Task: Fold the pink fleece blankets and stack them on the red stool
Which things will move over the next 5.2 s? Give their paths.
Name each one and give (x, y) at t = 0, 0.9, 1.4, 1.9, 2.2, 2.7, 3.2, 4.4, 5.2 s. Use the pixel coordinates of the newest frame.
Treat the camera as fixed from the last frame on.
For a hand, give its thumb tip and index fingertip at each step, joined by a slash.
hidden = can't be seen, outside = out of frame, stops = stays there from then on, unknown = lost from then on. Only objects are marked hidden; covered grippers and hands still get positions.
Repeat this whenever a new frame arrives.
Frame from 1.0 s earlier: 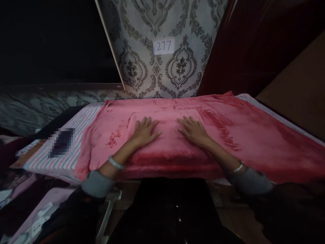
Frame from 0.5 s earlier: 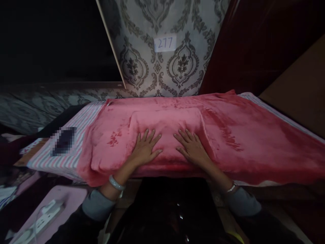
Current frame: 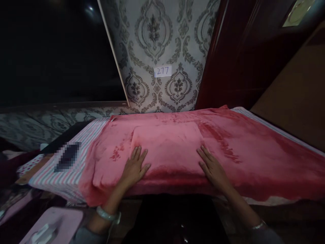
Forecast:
left hand: (148, 164)/(146, 151) (169, 169)/(170, 156) (170, 173)/(171, 156) (157, 156)/(163, 149) (150, 137)/(151, 130) (152, 136)/(151, 129) (174, 136)/(172, 128) (148, 150)/(147, 140) (135, 175)/(143, 162)
right hand: (201, 161)/(197, 150) (176, 152)/(170, 145) (163, 140)/(161, 131) (159, 145)/(156, 136) (148, 170)/(142, 156) (157, 153)/(152, 145) (180, 133)/(181, 126) (192, 143)/(192, 135) (212, 173)/(204, 156)

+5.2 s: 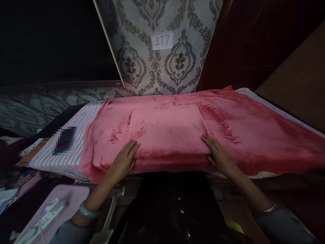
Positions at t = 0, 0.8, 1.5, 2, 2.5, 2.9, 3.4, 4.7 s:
folded pink fleece blanket: (168, 131) (164, 131) (164, 135) stops
left hand: (132, 156)/(140, 144) (110, 78)/(111, 78) (134, 110)/(133, 112) (162, 116)/(160, 109) (162, 119)/(160, 112) (158, 117)/(155, 110) (146, 117)/(144, 112) (177, 157)/(177, 142)
right hand: (208, 153)/(201, 137) (215, 76)/(209, 79) (187, 109)/(190, 109) (167, 115)/(166, 109) (167, 117)/(167, 112) (173, 114)/(173, 109) (182, 114)/(182, 111) (160, 125)/(157, 117)

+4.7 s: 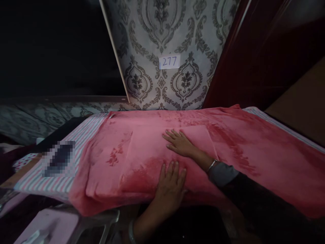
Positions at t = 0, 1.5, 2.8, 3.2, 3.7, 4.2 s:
left hand: (186, 189)/(185, 169) (160, 188)/(157, 168) (157, 156)/(161, 150) (184, 139)/(185, 129) (183, 138)/(183, 128) (207, 138)/(205, 128)
right hand: (166, 145)/(162, 136) (141, 141)/(138, 133) (178, 175)/(171, 160) (175, 184)/(168, 166) (176, 183)/(171, 164) (195, 179)/(192, 161)

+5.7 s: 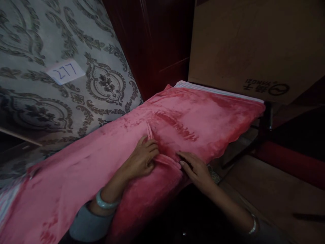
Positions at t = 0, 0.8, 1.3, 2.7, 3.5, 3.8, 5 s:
left hand: (150, 162)/(158, 160) (149, 163)/(155, 162) (150, 164)/(156, 162) (150, 160)/(155, 156) (152, 160)/(156, 156) (152, 160)/(157, 156) (158, 153)/(157, 137)
right hand: (181, 161)/(175, 153) (169, 156)/(164, 148) (170, 160)/(164, 156) (165, 146)/(158, 145) (149, 151)/(147, 151) (162, 153)/(154, 150) (173, 165)/(166, 150)

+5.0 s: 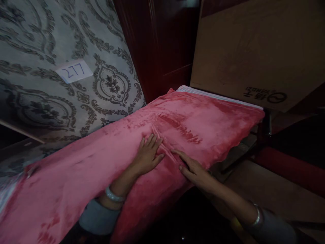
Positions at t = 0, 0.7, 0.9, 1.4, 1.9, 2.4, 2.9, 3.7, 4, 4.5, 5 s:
folded pink fleece blanket: (118, 184) (118, 184) (118, 184) (118, 184) (118, 184) (124, 188) (124, 185) (124, 187) (123, 188) (123, 191) (123, 191)
left hand: (163, 154)/(162, 138) (156, 140)/(153, 129) (156, 137)/(154, 129) (136, 146)/(134, 136) (143, 155)/(150, 142) (163, 157)/(170, 155) (165, 158)/(170, 157) (160, 158)/(163, 160) (155, 160)/(158, 162) stops
right hand: (178, 167)/(171, 151) (157, 184)/(154, 163) (158, 185)/(154, 164) (160, 179)/(153, 163) (172, 154)/(168, 144) (184, 152)/(178, 149) (183, 152)/(176, 150) (182, 157)/(175, 150) (178, 158)/(173, 148) (176, 160)/(172, 149) (174, 155)/(171, 144)

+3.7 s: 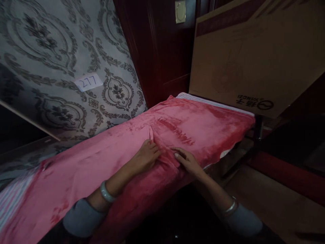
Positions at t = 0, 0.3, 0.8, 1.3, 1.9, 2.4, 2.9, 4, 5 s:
folded pink fleece blanket: (124, 178) (123, 178) (123, 181) (123, 181) (123, 181) (124, 180) (126, 179) (122, 184) (119, 188)
left hand: (156, 156)/(159, 158) (152, 157)/(154, 159) (153, 158)/(156, 159) (153, 157)/(156, 159) (154, 157)/(156, 160) (151, 143)/(156, 144) (150, 138)/(154, 139) (153, 149)/(156, 151) (150, 158)/(154, 161)
right hand: (174, 155)/(170, 149) (171, 156)/(168, 148) (169, 158)/(168, 149) (168, 153)/(167, 144) (170, 155)/(169, 146) (169, 160)/(160, 155) (170, 164)/(160, 158) (168, 164)/(163, 165) (167, 173)/(164, 174)

